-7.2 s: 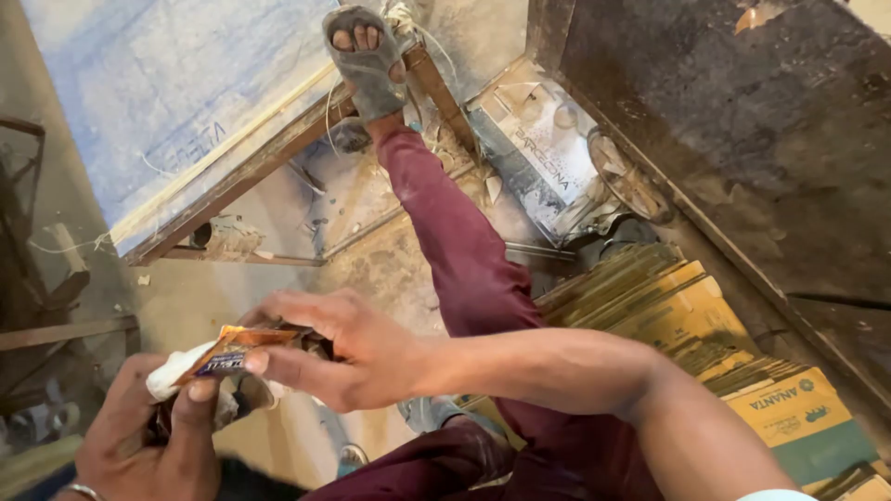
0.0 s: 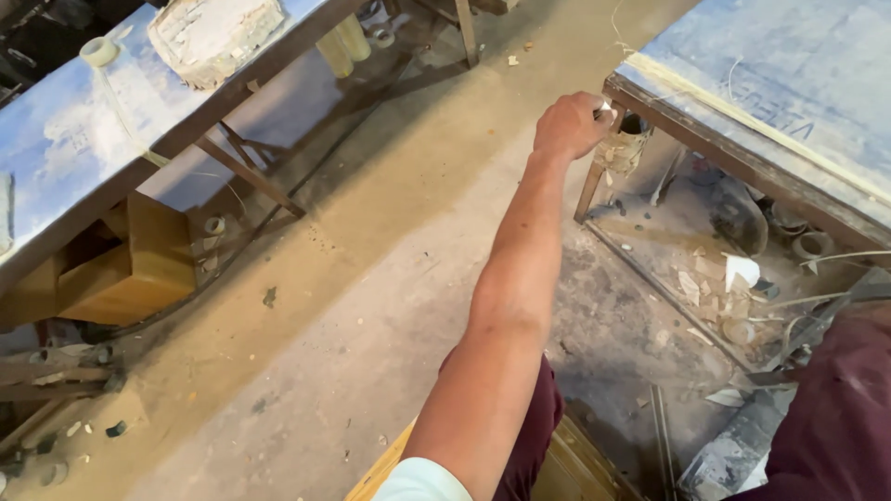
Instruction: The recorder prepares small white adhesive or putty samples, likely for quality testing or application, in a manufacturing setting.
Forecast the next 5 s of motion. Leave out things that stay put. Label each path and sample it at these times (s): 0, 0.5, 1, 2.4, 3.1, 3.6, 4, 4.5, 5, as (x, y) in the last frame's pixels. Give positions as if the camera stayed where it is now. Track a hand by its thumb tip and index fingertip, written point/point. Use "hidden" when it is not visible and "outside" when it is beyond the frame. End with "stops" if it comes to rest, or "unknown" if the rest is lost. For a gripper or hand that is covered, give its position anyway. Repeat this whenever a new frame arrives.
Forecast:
blue and orange foil sachet: hidden hidden (786, 405) (849, 383) outside outside outside (877, 419) (866, 425)
left hand: (613, 116)/(607, 110) (611, 118)/(602, 118) (679, 72)/(674, 72) outside/(865, 316) outside outside outside outside/(841, 354) outside/(860, 367)

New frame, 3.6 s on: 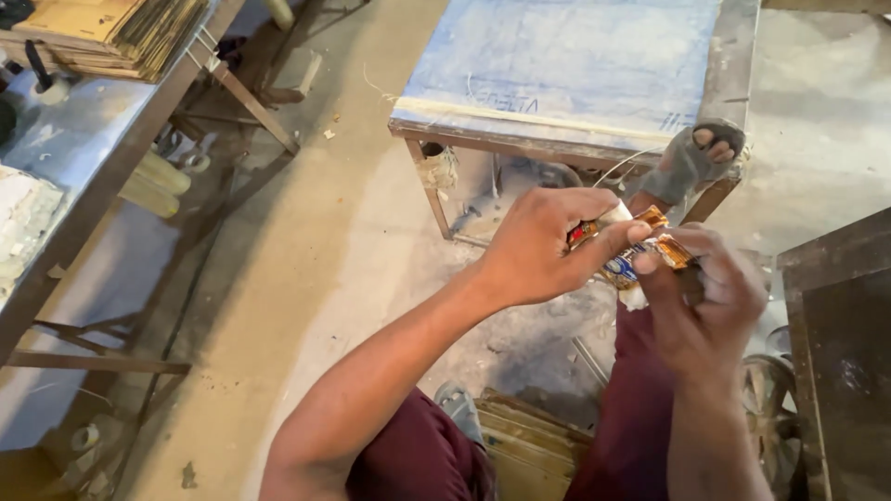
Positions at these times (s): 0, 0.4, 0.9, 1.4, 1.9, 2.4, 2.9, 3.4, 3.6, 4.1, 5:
blue and orange foil sachet: (643, 256) (645, 263) (632, 260) (633, 266) (634, 266) (636, 244) (629, 235) (624, 254) (620, 256) (607, 265) (552, 292)
torn foil sachet strip: hidden hidden hidden hidden (612, 196) (571, 278) (501, 365) (501, 365) (501, 365) (501, 365) hidden
left hand: (640, 236)/(625, 226) (633, 244)/(619, 231) (632, 220)/(594, 230) (631, 222)/(607, 231) (615, 198)/(578, 210) (586, 209)/(541, 214) (605, 240)/(611, 219) (610, 253)/(622, 211) (611, 266)/(620, 224) (588, 270)/(612, 218) (523, 286)/(558, 265)
right hand: (641, 256)/(656, 249) (615, 278)/(647, 247) (607, 259)/(635, 259) (603, 267)/(619, 251) (607, 258)/(623, 254) (637, 251)/(636, 240) (638, 252)/(635, 229) (630, 284)/(649, 281) (631, 289)/(651, 284) (621, 293)/(629, 282) (569, 324)/(586, 316)

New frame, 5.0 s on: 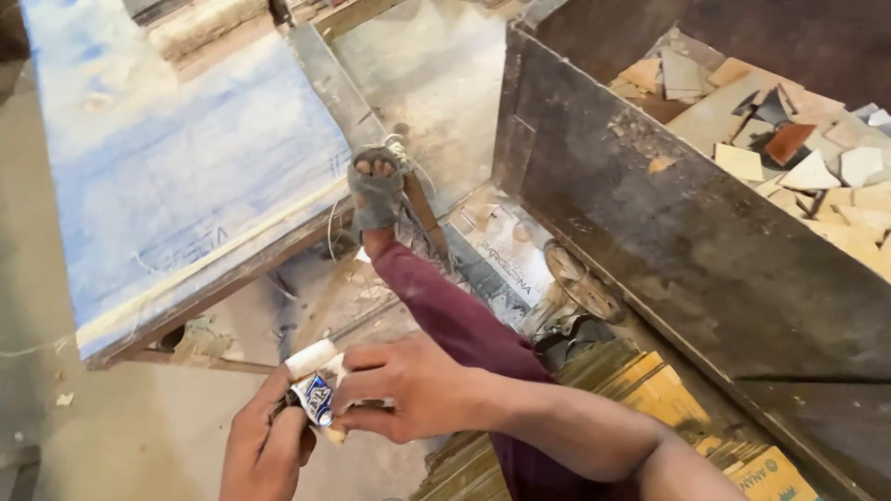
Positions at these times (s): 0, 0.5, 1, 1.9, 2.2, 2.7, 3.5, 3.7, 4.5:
blue and orange foil sachet: (319, 398) (306, 403) (335, 400) (350, 398) (348, 403) (352, 394) (354, 372) (375, 329) (368, 365)
blue and orange foil sachet: hidden hidden (308, 441) (313, 442) (315, 446) (298, 440) (288, 414) (274, 427) (295, 399)
left hand: (303, 406)/(320, 356) (295, 411)/(301, 363) (280, 432)/(295, 387) (298, 441)/(304, 386) (315, 434)/(308, 381) (281, 433)/(295, 386) (285, 413)/(283, 392) (270, 412)/(274, 394) (304, 413)/(300, 381)
right hand: (340, 424)/(342, 408) (338, 437)/(340, 414) (331, 419)/(328, 388) (327, 413)/(323, 397) (328, 419)/(321, 403) (324, 409)/(323, 395) (316, 394)/(313, 386) (338, 353)/(329, 353) (336, 386)/(334, 373)

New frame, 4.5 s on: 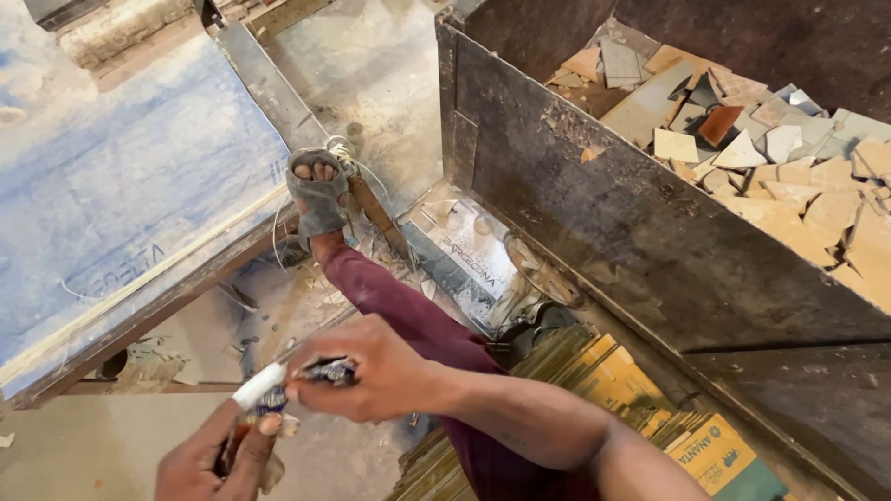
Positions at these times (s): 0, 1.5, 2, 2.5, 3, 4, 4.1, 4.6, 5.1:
blue and orange foil sachet: (329, 370) (382, 331) (345, 324) (355, 326) (328, 325) (324, 332) (326, 331) (345, 275) (327, 304)
blue and orange foil sachet: (262, 409) (304, 369) (258, 329) (289, 322) (251, 336) (252, 334) (252, 334) (246, 330) (316, 345)
left hand: (271, 423)/(266, 391) (277, 378)/(274, 362) (234, 352)/(249, 338) (257, 347)/(271, 329) (219, 364)/(233, 349) (221, 362)/(228, 357) (220, 362)/(228, 358) (216, 356)/(230, 337) (293, 351)/(289, 345)
right hand: (296, 395)/(293, 381) (359, 334)/(356, 329) (340, 332)/(336, 314) (351, 331)/(342, 311) (350, 309)/(335, 306) (349, 310)/(331, 307) (349, 315)/(327, 309) (364, 280)/(350, 272) (356, 297)/(341, 283)

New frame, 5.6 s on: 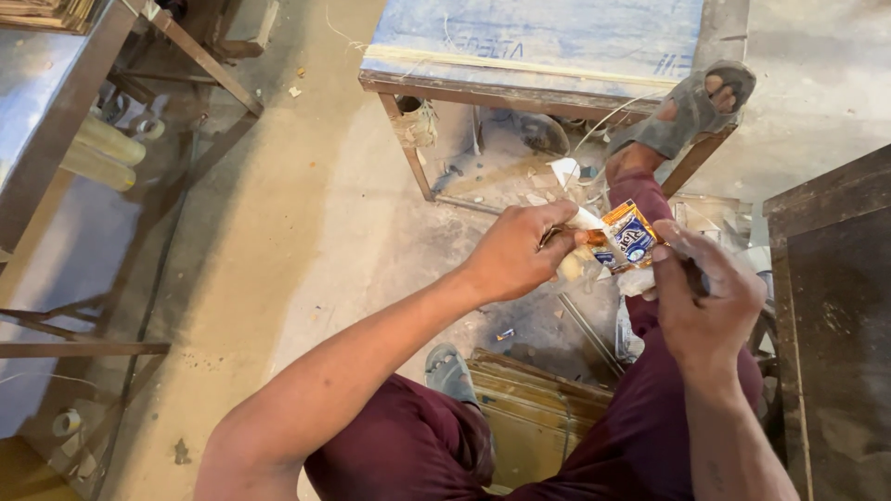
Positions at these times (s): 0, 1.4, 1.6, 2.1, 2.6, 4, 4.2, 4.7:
blue and orange foil sachet: (628, 232) (622, 230) (622, 235) (600, 226) (603, 243) (609, 248) (612, 259) hidden
blue and orange foil sachet: (599, 249) (595, 243) (593, 246) (542, 236) (520, 248) (540, 259) (543, 255) (557, 231)
left hand: (582, 236)/(572, 232) (576, 231)/(569, 234) (576, 234)/(571, 235) (540, 240)/(543, 239) (516, 239)/(521, 231) (521, 249)/(528, 242) (523, 248)/(529, 242) (537, 232)/(545, 226)
right hand: (660, 246)/(664, 222) (644, 253)/(654, 233) (642, 254)/(660, 236) (617, 265)/(627, 227) (611, 269)/(629, 248) (620, 263)/(617, 258) (641, 267)/(630, 260) (674, 256)/(648, 239)

